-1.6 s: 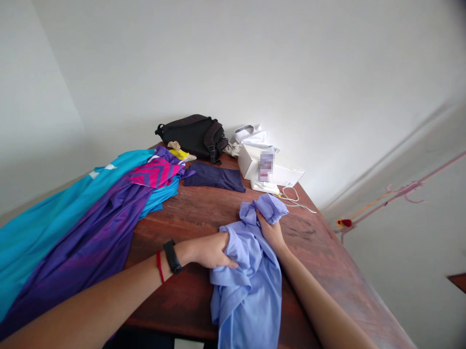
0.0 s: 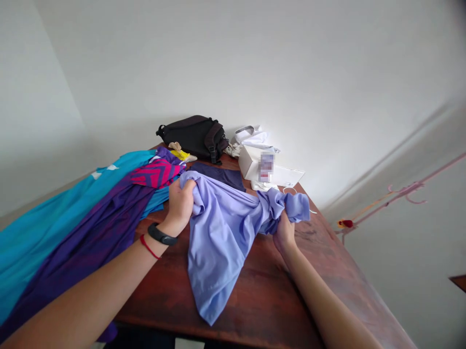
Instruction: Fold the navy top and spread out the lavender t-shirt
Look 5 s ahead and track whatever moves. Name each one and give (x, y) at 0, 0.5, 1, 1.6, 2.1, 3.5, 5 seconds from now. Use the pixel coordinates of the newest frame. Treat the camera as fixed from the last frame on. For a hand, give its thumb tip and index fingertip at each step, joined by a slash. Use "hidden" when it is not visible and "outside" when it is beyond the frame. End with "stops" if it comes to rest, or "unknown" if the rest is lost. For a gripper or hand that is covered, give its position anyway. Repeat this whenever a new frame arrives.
lavender t-shirt: (224, 233) (225, 240) (242, 247) (230, 258) (215, 285) (218, 251) (235, 222)
left hand: (196, 183)/(191, 192) (209, 200)/(214, 200) (219, 283)/(216, 278) (242, 234)/(240, 216) (239, 259)/(248, 245) unknown
right hand: (280, 204)/(281, 200) (284, 203)/(287, 200) (282, 205)/(283, 203) (270, 207)/(270, 202) (248, 237)/(238, 228) (274, 214)/(273, 210) (269, 214)/(270, 208)

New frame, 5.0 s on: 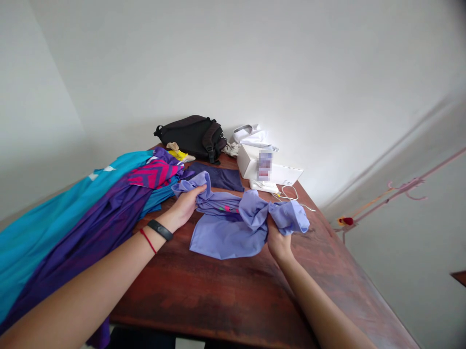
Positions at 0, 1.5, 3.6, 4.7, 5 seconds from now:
lavender t-shirt: (233, 221) (245, 245) (76, 222) (93, 212) (93, 212)
left hand: (208, 186)/(209, 188) (243, 273)/(247, 244) (8, 285)/(53, 234) (215, 187)/(211, 173) (209, 179)/(205, 174)
right hand: (267, 213)/(268, 207) (274, 206)/(262, 209) (261, 210)/(255, 209) stops

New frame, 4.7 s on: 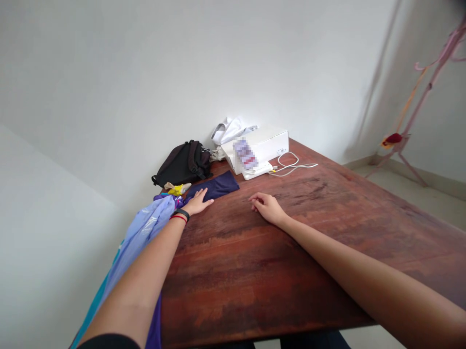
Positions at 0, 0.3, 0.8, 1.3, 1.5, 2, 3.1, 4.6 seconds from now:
navy top with patterned trim: (216, 186) (213, 186) (227, 199) (251, 248) (254, 250) (251, 254) (250, 258) (238, 225)
left hand: (213, 201)/(206, 189) (206, 196)/(204, 193) (213, 211)/(214, 204) (216, 217)/(217, 238) (220, 223)/(217, 239) (220, 223)/(217, 233) (227, 228)/(223, 236) (184, 213)/(180, 208)
right hand: (254, 202)/(249, 203) (254, 202)/(249, 203) (258, 194)/(255, 195) (258, 193)/(257, 195) (250, 209)/(249, 206) (232, 238)/(229, 227) (231, 226)/(233, 225) (260, 191)/(261, 191)

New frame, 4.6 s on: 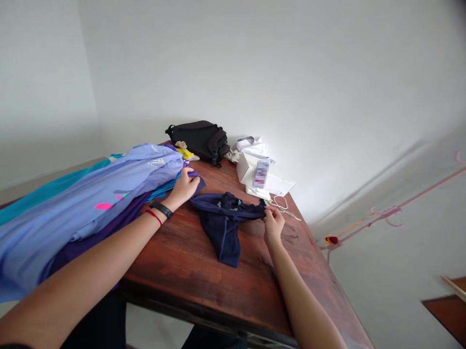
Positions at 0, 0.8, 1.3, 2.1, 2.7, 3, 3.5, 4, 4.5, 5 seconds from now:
navy top with patterned trim: (224, 219) (227, 233) (230, 252) (240, 220) (228, 214) (181, 172) (165, 122) (110, 168) stops
left hand: (198, 178)/(195, 171) (218, 230)/(225, 229) unknown
right hand: (266, 207)/(262, 208) (242, 214)/(240, 207) (236, 218)/(238, 209) (289, 209)/(280, 214) (285, 210)/(279, 214) (271, 211)/(269, 210) (267, 211)/(264, 210) stops

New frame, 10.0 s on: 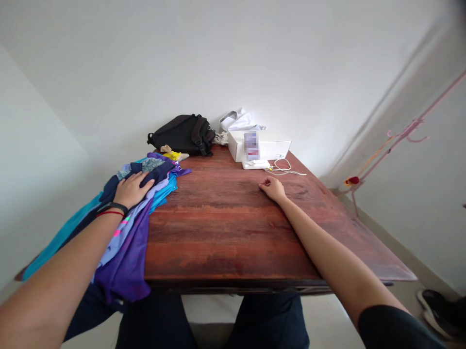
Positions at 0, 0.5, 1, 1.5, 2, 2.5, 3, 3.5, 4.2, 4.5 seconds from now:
navy top with patterned trim: (108, 194) (108, 194) (108, 194) (108, 194) (108, 194) (108, 194) (112, 198) (150, 199) (210, 215) (203, 231)
left hand: (153, 181)/(148, 172) (154, 181)/(148, 172) (225, 207)/(228, 198) (228, 207)/(231, 198) (220, 200)/(224, 200) (145, 171)/(138, 166) (136, 156)/(132, 159) (207, 138)/(203, 139) unknown
right hand: (261, 186)/(263, 186) (259, 183)/(260, 183) (246, 191)/(245, 192) (246, 191)/(244, 193) (248, 183)/(245, 194) (246, 186)/(246, 194) (246, 187)/(245, 193) (245, 188)/(244, 192) (251, 184)/(247, 186) (248, 200)/(239, 195)

